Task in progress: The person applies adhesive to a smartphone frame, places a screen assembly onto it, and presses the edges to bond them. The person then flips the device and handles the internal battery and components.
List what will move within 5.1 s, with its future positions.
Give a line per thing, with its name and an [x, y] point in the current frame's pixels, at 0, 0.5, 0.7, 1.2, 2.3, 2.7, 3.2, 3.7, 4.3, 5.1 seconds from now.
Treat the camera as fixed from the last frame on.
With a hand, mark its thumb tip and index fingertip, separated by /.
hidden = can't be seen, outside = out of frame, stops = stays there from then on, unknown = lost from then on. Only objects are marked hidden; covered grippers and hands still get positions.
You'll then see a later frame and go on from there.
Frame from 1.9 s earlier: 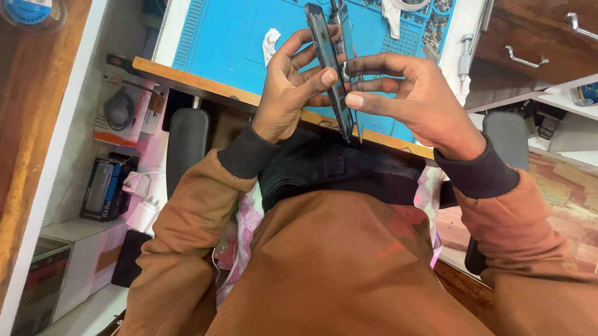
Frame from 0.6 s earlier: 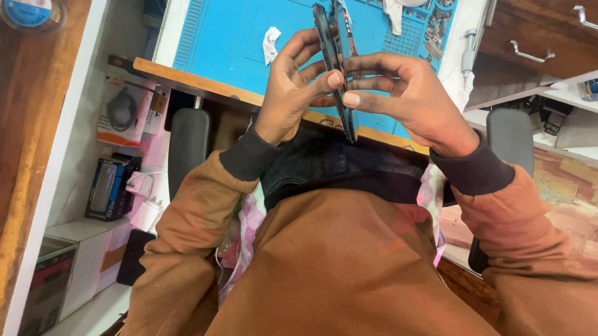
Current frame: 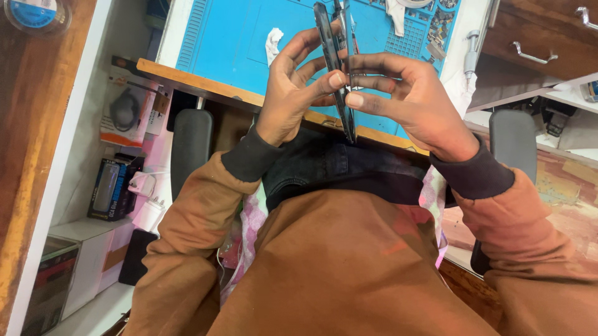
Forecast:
left hand: [340, 78]/[332, 28] [343, 80]/[334, 26] [344, 81]/[334, 26] [345, 83]/[335, 26] [347, 84]/[334, 27] [348, 85]/[337, 26] [348, 86]/[336, 26] [347, 85]/[335, 25] [348, 87]/[337, 24] [349, 91]/[335, 24]

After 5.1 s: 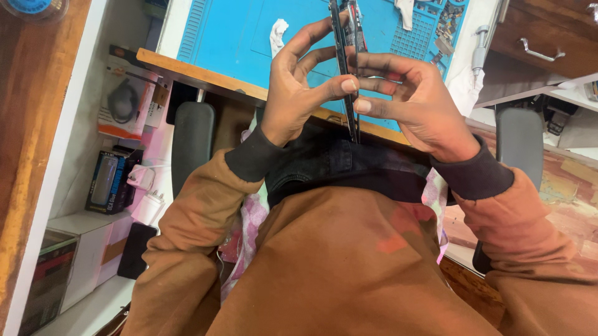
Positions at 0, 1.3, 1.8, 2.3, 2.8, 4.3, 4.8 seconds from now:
smartphone frame with battery and orange flex cables: [343, 67] [345, 67] [363, 110] [340, 98] [386, 51] [345, 45] [351, 41]
black phone screen assembly: [356, 67] [376, 69] [423, 120] [485, 85] [445, 63] [361, 22] [367, 13]
left hand: [354, 86]/[342, 17] [362, 99]/[339, 14] [382, 200]/[359, 44] [351, 207]/[333, 12] [373, 47]/outside [317, 0]/outside [321, 12]/outside
right hand: [360, 108]/[353, 57] [369, 116]/[369, 54] [389, 161]/[406, 85] [441, 167]/[432, 51] [452, 86]/[447, 14] [430, 87]/[402, 11] [424, 90]/[392, 12]

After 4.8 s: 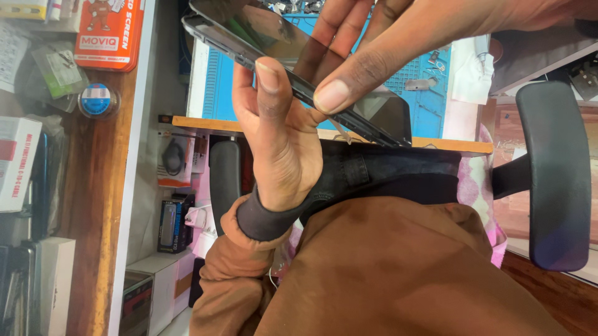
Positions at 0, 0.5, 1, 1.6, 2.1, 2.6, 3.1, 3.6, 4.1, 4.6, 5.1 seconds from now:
smartphone frame with battery and orange flex cables: [299, 88] [285, 88] [284, 86] [280, 89] [277, 88] [275, 80] [275, 89] [273, 91] [293, 93] [290, 98] [292, 99]
black phone screen assembly: [304, 65] [304, 62] [302, 62] [293, 63] [293, 68] [285, 65] [281, 69] [280, 71] [293, 76] [295, 78] [294, 81]
left hand: [261, 84]/[268, 41] [260, 102]/[250, 54] [278, 109]/[248, 58] [286, 108]/[249, 50] [288, 97]/[256, 45] [274, 89]/[251, 46] [271, 100]/[246, 54] [282, 103]/[248, 31] [318, 109]/[270, 25] [327, 117]/[273, 34] [327, 119]/[275, 36]
right hand: [358, 110]/[330, 53] [348, 120]/[321, 62] [342, 120]/[314, 59] [335, 126]/[294, 69] [329, 123]/[299, 66] [311, 107]/[295, 47] [307, 121]/[295, 47] [314, 125]/[295, 57] [327, 122]/[303, 54] [332, 130]/[307, 65] [332, 125]/[308, 67]

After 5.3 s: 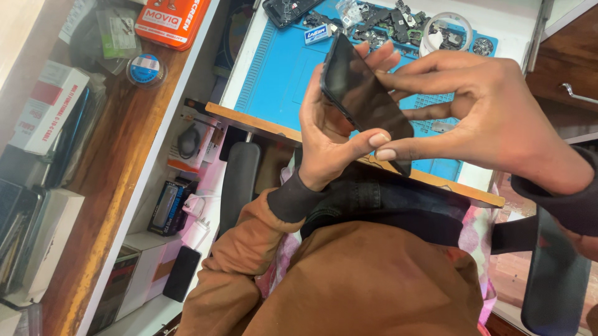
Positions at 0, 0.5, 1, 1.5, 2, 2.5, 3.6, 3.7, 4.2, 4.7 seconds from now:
smartphone frame with battery and orange flex cables: [363, 114] [390, 104] [396, 114] [392, 117] [390, 118] [394, 119] [388, 119] [388, 118] [392, 128] [393, 128]
black phone screen assembly: [367, 101] [390, 101] [396, 112] [392, 115] [390, 116] [394, 117] [388, 117] [389, 116] [392, 126] [393, 127]
left hand: [388, 134]/[360, 51] [378, 109]/[379, 67] [367, 101]/[383, 79] [341, 95]/[363, 68] [339, 95]/[361, 71] [341, 98]/[364, 74] [380, 121]/[370, 76] [379, 123]/[369, 78] [379, 133]/[376, 93] [351, 100]/[362, 79]
right hand: [387, 147]/[382, 85] [389, 135]/[408, 73] [396, 143]/[420, 87] [412, 155]/[446, 80] [434, 144]/[443, 152] [435, 138]/[427, 133] [434, 132]/[420, 122] [433, 133]/[420, 125] [429, 138]/[419, 130] [429, 136]/[421, 134]

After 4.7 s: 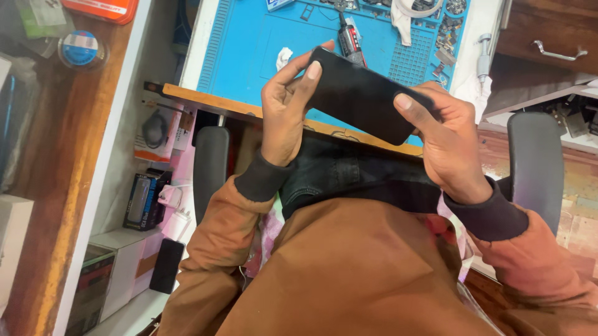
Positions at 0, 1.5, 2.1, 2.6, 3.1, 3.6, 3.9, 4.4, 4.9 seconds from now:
smartphone frame with battery and orange flex cables: [364, 98] [373, 105] [374, 112] [382, 125] [378, 99] [351, 102] [348, 104] [351, 100] [353, 99]
black phone screen assembly: [364, 96] [373, 108] [374, 116] [382, 130] [378, 99] [350, 102] [348, 103] [351, 99] [353, 98]
left hand: [317, 69]/[327, 46] [324, 86]/[321, 64] [325, 91]/[312, 91] [336, 102]/[337, 84] [343, 102]/[337, 95] [330, 89]/[321, 85] [330, 86]/[320, 84] [339, 92]/[337, 97] [342, 101]/[344, 93]
right hand: [402, 103]/[394, 102] [389, 116]/[397, 112] [381, 124]/[396, 114] [385, 138]/[406, 129] [401, 101]/[401, 98] [378, 110]/[369, 112] [375, 111]/[362, 116] [379, 109]/[365, 111] [373, 113]/[362, 115]

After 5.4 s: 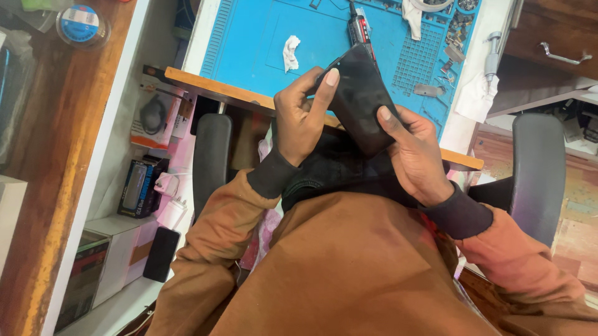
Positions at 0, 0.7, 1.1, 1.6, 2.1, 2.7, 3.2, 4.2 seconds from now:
smartphone frame with battery and orange flex cables: [360, 100] [388, 95] [357, 116] [322, 93] [331, 98] [333, 101] [337, 107] [339, 110]
black phone screen assembly: [360, 99] [386, 97] hidden hidden hidden hidden hidden hidden
left hand: [332, 74]/[335, 90] [360, 100]/[368, 75] [370, 112]/[371, 78] [328, 91]/[327, 37] [342, 102]/[340, 47] [357, 107]/[344, 53] [364, 113]/[353, 62] [366, 115]/[359, 69]
right hand: [386, 112]/[370, 103] [396, 110]/[411, 100] [370, 145]/[374, 128] [376, 138]/[399, 83] [387, 122]/[387, 106] [385, 123]/[385, 103] [384, 123]/[389, 110] [384, 123]/[391, 116]

